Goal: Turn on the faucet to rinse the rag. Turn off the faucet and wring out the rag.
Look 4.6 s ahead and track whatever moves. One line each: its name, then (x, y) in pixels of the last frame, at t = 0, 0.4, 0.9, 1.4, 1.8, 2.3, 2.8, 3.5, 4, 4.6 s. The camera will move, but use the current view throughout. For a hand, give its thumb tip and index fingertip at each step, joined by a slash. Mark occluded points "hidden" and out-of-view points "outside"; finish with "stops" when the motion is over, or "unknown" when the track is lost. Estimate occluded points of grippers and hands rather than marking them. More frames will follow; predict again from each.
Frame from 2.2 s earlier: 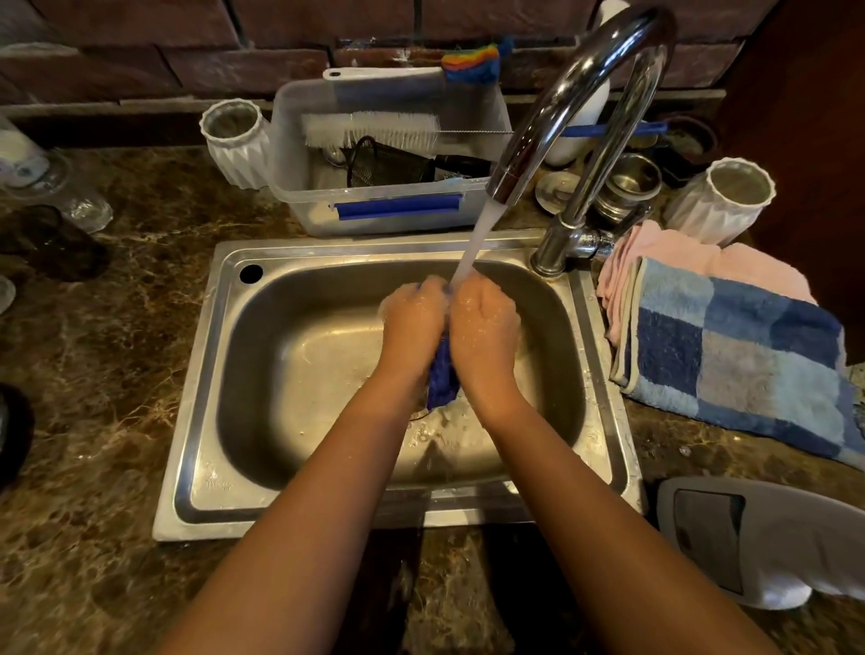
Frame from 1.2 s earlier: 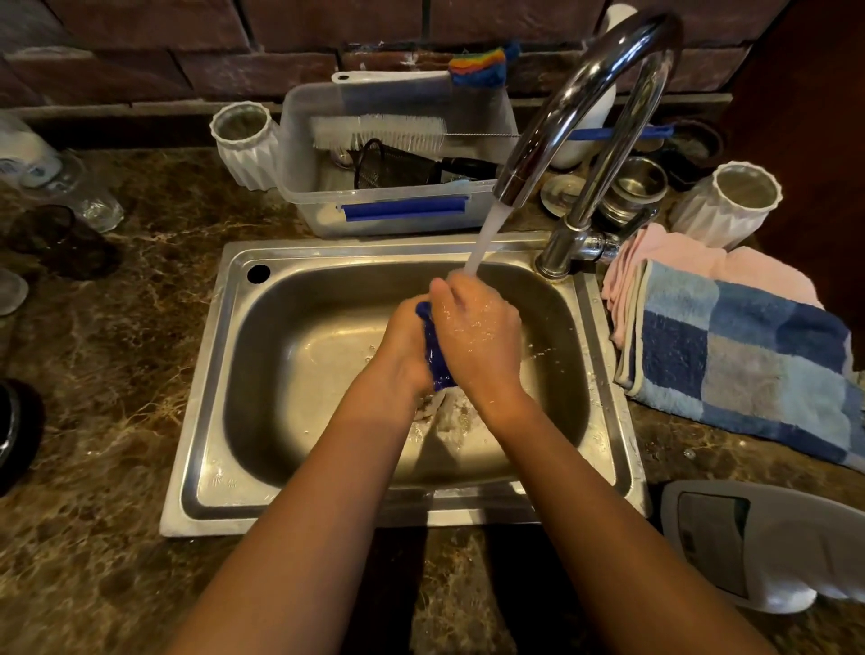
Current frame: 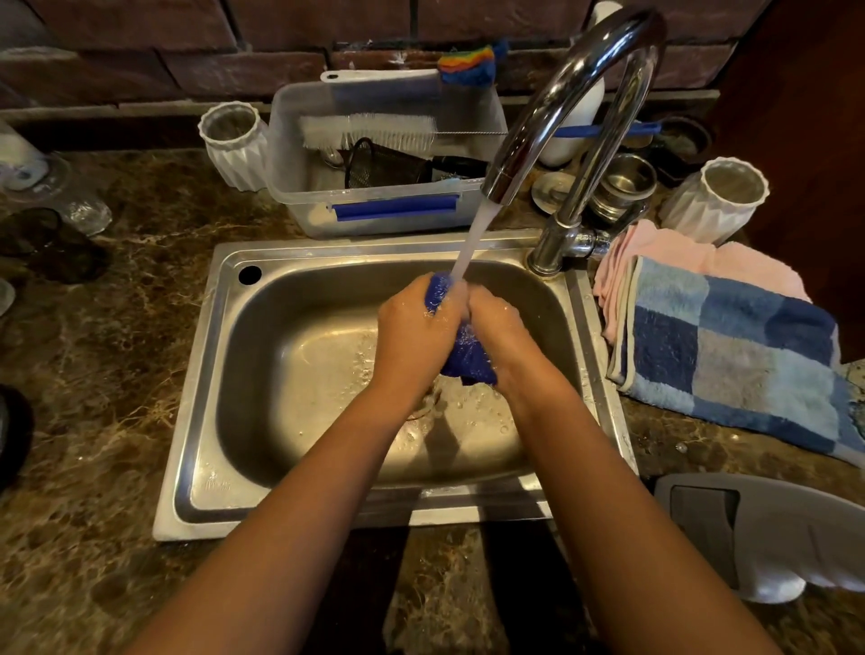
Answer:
blue rag: (459, 340) (459, 316) (436, 300) (456, 310) (440, 307) (451, 330) (454, 332) (456, 330) (421, 355) (418, 357)
left hand: (453, 275)/(456, 278) (491, 289)/(473, 276) (447, 270)/(459, 275) (476, 293)/(466, 273) (445, 266)/(464, 282) (439, 298)/(444, 292) (441, 305)/(443, 285) (446, 311)/(444, 290) (407, 330)/(414, 306) (363, 349)/(350, 345)
right hand: (453, 285)/(449, 301) (478, 258)/(437, 270) (458, 274)/(437, 280) (466, 261)/(447, 273) (470, 262)/(444, 276) (500, 275)/(498, 265) (612, 222)/(629, 196) (584, 224)/(620, 198) (431, 354)/(441, 298) (484, 327)/(494, 323)

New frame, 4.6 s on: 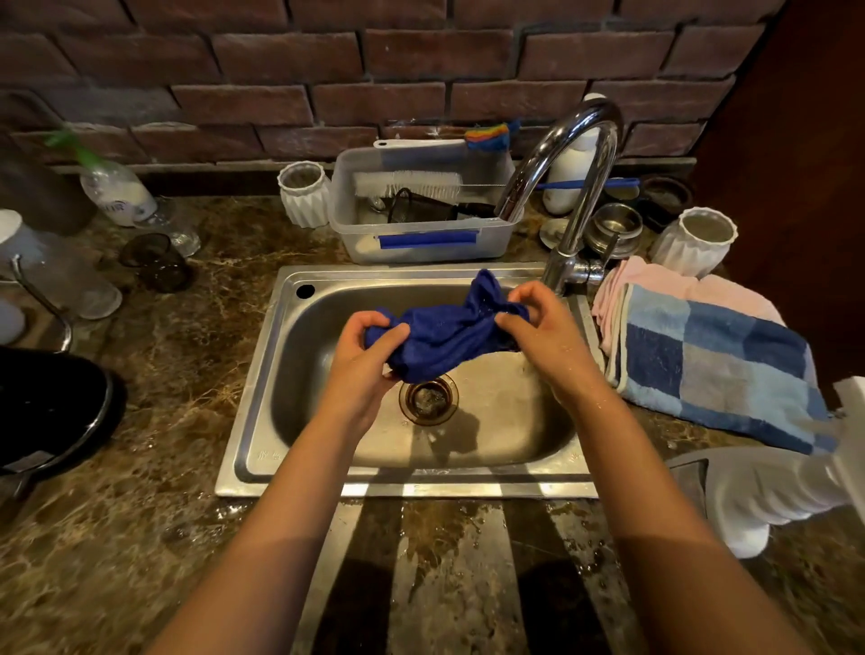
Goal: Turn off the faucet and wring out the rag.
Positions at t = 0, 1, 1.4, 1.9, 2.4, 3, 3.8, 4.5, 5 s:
blue rag: (446, 334) (463, 337) (444, 367) (450, 359) (448, 345) (453, 341) (464, 359) (452, 377) (445, 382)
left hand: (404, 328)/(396, 322) (435, 356)/(442, 337) (449, 348)/(461, 323) (454, 333)/(463, 339) (475, 358)/(473, 302) (455, 368)/(450, 362) (490, 400)/(479, 391) (471, 386)/(456, 393) (464, 418)/(447, 405)
right hand: (496, 313)/(503, 306) (504, 305)/(511, 287) (456, 363)/(442, 299) (463, 362)/(448, 310) (461, 318)/(453, 297) (468, 323)/(474, 296) (448, 319)/(454, 299) (474, 339)/(474, 301) (463, 374)/(460, 353)

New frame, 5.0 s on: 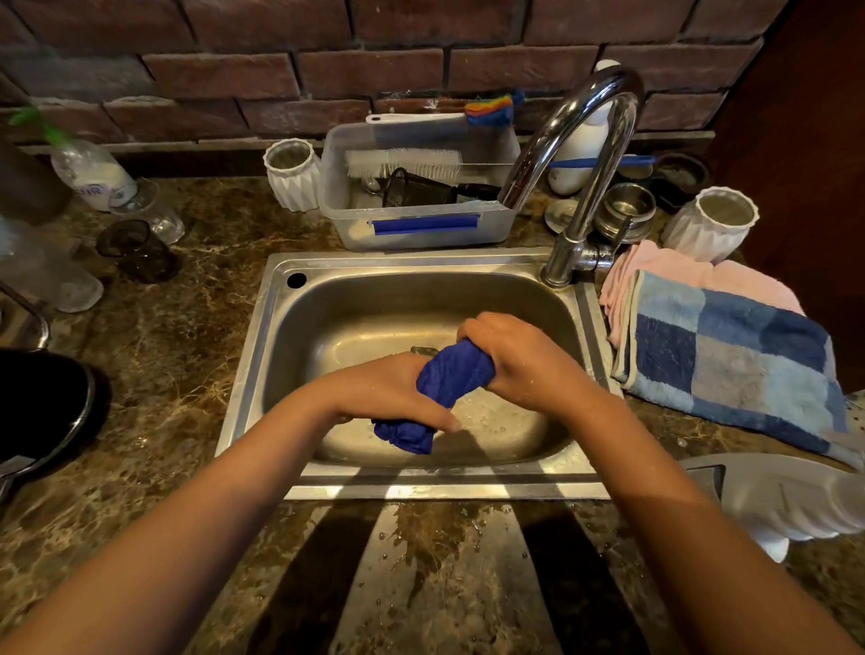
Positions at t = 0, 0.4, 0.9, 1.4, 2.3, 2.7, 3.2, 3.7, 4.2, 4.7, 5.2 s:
blue rag: (443, 385) (442, 385) (453, 380) (446, 370) (446, 375) (451, 379) (425, 340) (449, 352) (443, 363) (453, 385) (448, 390)
left hand: (464, 427)/(446, 409) (432, 412)/(444, 377) (465, 400)/(465, 360) (469, 366)/(466, 384) (455, 398)/(456, 365) (465, 398)/(466, 362) (430, 341)/(429, 358) (477, 374)/(459, 367) (460, 384)/(454, 360) (465, 405)/(464, 375) (457, 406)/(455, 379)
right hand: (463, 374)/(460, 352) (438, 419)/(453, 408) (460, 392)/(458, 375) (471, 359)/(468, 304) (462, 413)/(462, 404) (462, 417)/(467, 404) (464, 372)/(442, 307) (456, 355)/(462, 332) (450, 393)/(453, 378) (460, 422)/(459, 407) (453, 423)/(453, 411)

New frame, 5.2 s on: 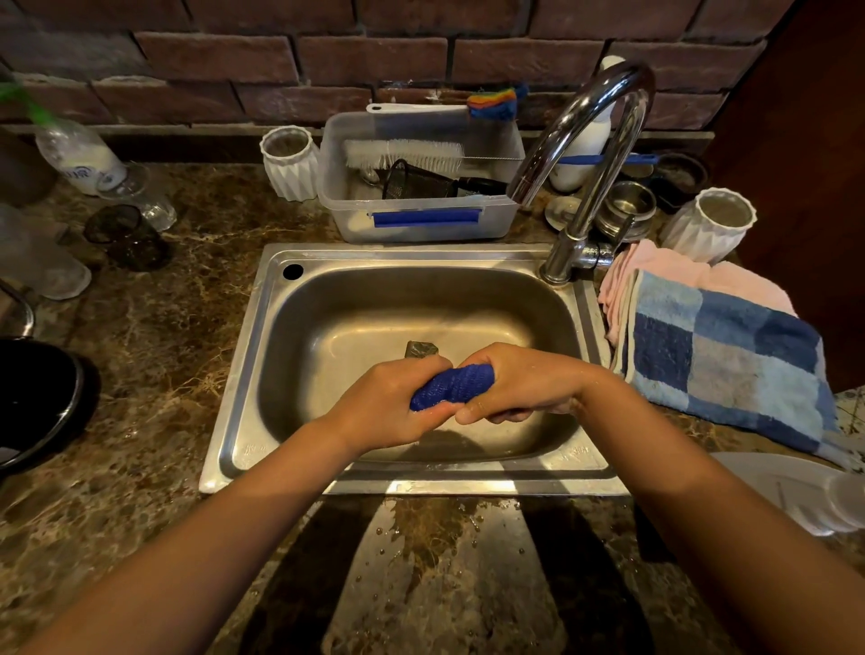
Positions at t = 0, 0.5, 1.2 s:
blue rag: (451, 386) (440, 406) (435, 476)
left hand: (460, 402)/(459, 375) (433, 424)/(441, 388) (390, 495)/(401, 451)
right hand: (457, 419)/(457, 408) (453, 421)/(453, 402) (485, 487)/(473, 453)

